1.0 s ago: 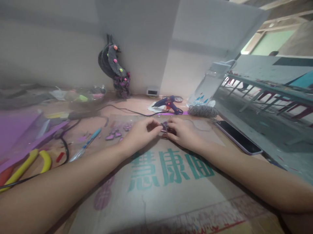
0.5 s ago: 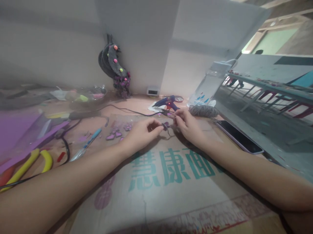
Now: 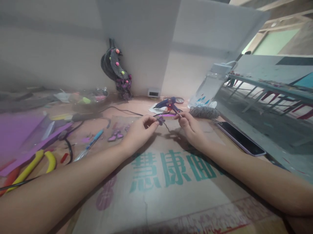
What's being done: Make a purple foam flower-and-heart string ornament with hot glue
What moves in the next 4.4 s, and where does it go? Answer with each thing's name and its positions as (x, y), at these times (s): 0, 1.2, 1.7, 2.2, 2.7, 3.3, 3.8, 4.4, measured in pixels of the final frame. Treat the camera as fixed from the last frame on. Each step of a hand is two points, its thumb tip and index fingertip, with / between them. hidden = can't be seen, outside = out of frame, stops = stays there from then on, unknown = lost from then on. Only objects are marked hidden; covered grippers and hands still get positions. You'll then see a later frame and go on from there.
purple foam flower with yarn edging: (160, 120) (161, 120) (164, 125) (165, 128) (165, 129) (164, 125) (165, 127) (165, 130)
small pink thread snips: (179, 113) (172, 124) (171, 127) (171, 128) (171, 128) (174, 123) (172, 129) hidden
grey yarn strand: (169, 131) (168, 131) hidden hidden hidden (163, 147) stops
left hand: (158, 123)/(157, 125) (158, 122)/(157, 124) (161, 127)/(161, 129) (162, 130)/(162, 132) (163, 130)/(162, 133) (161, 128)/(160, 131) (162, 128)/(162, 130) (166, 129)/(164, 134)
right hand: (180, 118)/(175, 119) (170, 128)/(165, 120) (169, 129)/(164, 122) (168, 131)/(163, 125) (169, 132)/(163, 125) (172, 125)/(168, 115) (172, 125)/(166, 122) (167, 130)/(167, 134)

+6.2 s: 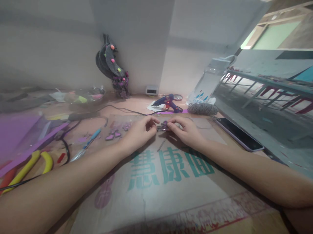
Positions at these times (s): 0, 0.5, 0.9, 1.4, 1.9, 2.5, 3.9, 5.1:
purple foam flower with yarn edging: (164, 124) (161, 122) (159, 120) (158, 119) (157, 117) (154, 115) (156, 117) (156, 119)
small pink thread snips: (163, 130) (163, 129) (165, 126) (174, 116) stops
grey yarn strand: (161, 145) (161, 145) (161, 145) (161, 145) (173, 122) (191, 124) (184, 167) (174, 148)
left hand: (156, 127)/(159, 124) (159, 123)/(160, 125) (156, 120)/(156, 125) (156, 121)/(156, 124) (156, 119)/(155, 123) (154, 116)/(152, 121) (155, 119)/(154, 124) (155, 120)/(153, 125)
right hand: (168, 124)/(167, 128) (166, 127)/(163, 123) (169, 126)/(163, 125) (177, 116)/(173, 115) (177, 113)/(175, 107) (164, 150)/(157, 129) (188, 159)/(169, 145) (186, 214)/(152, 194)

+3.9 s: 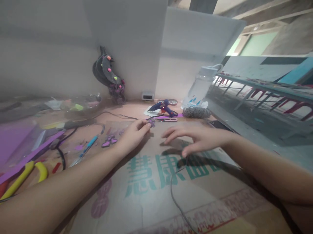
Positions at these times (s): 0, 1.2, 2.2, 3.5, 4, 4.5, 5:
purple foam flower with yarn edging: (152, 123) (152, 124) (152, 123) (160, 131) stops
grey yarn strand: (179, 170) (169, 152) (164, 159) (166, 139) stops
left hand: (151, 125)/(150, 130) (151, 125)/(150, 130) (152, 125)/(150, 129) (158, 133)/(158, 134) stops
right hand: (183, 162)/(165, 150) (180, 216)/(148, 199) (170, 137)/(156, 146) (171, 129)/(173, 134) (171, 127)/(166, 116) (174, 122)/(171, 119) (176, 120)/(171, 118)

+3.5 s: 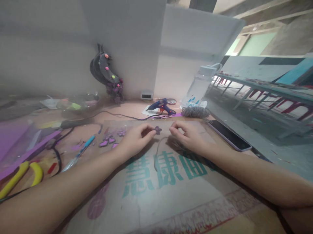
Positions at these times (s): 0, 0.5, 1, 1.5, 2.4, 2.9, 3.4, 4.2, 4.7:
purple foam flower with yarn edging: (158, 130) (158, 131) (158, 132) (158, 131) (159, 131) (158, 131) (150, 123) (155, 127) (156, 128)
small pink thread snips: (163, 117) (163, 117) (168, 119) (169, 119) (165, 126) (178, 141) (160, 136) (164, 144) (163, 144)
grey yarn strand: (164, 138) (162, 148) stops
left hand: (156, 132)/(156, 134) (156, 133)/(156, 135) (156, 133)/(156, 136) (156, 133)/(156, 135) (156, 133)/(156, 135) (156, 132)/(155, 135) (150, 124)/(149, 127) (154, 128)/(153, 131) (155, 129)/(153, 132)
right hand: (170, 128)/(172, 134) (169, 126)/(164, 115) (173, 121)/(169, 119) (175, 120)/(169, 117) (172, 123)/(171, 125) (173, 137)/(170, 133) (167, 132)/(166, 131) (167, 140)/(155, 141) (165, 144)/(164, 145)

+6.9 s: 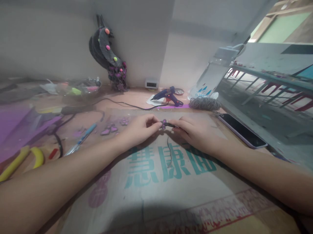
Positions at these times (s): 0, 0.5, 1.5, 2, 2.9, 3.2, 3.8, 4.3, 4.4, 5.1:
purple foam flower with yarn edging: (164, 124) (164, 124) (164, 124) (164, 124) (163, 123) (163, 123) (164, 124) (164, 123) (164, 123) (169, 129)
small pink thread snips: (173, 125) (173, 126) (172, 125) (172, 126) (173, 123) (173, 124) (172, 126) (178, 123) (178, 123) (183, 136)
left hand: (163, 124)/(159, 129) (162, 124)/(159, 129) (162, 123)/(159, 129) (162, 124)/(160, 129) (160, 124)/(157, 128) (160, 124)/(157, 129) (161, 125)/(158, 129) (161, 124)/(159, 128) (161, 124)/(160, 128) (163, 127)/(167, 122)
right hand: (174, 129)/(169, 124) (175, 130)/(169, 124) (174, 129)/(167, 123) (175, 130)/(168, 124) (174, 128)/(168, 122) (174, 128)/(168, 121) (174, 128)/(168, 123) (175, 126)/(170, 118) (174, 127)/(170, 118) (181, 132)/(172, 133)

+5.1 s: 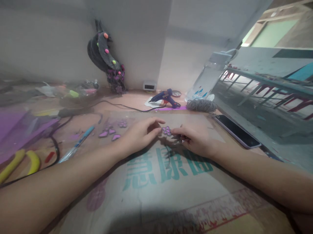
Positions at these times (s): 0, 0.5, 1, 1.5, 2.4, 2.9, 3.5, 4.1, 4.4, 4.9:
purple foam flower with yarn edging: (167, 131) (164, 129) (162, 127) (161, 127) (160, 127) (160, 127) (161, 129) (162, 131) (162, 131) (161, 128)
small pink thread snips: (180, 137) (176, 132) (171, 125) (173, 126) (171, 128) stops
left hand: (161, 129)/(165, 124) (161, 125)/(159, 133) (160, 123)/(157, 130) (159, 123)/(156, 130) (159, 122)/(155, 130) (159, 122)/(155, 130) (160, 124)/(156, 131) (160, 125)/(157, 132) (160, 125)/(157, 132) (159, 123)/(156, 130)
right hand: (178, 133)/(169, 134) (173, 134)/(168, 130) (171, 128)/(167, 123) (172, 129)/(169, 123) (171, 131)/(168, 127) stops

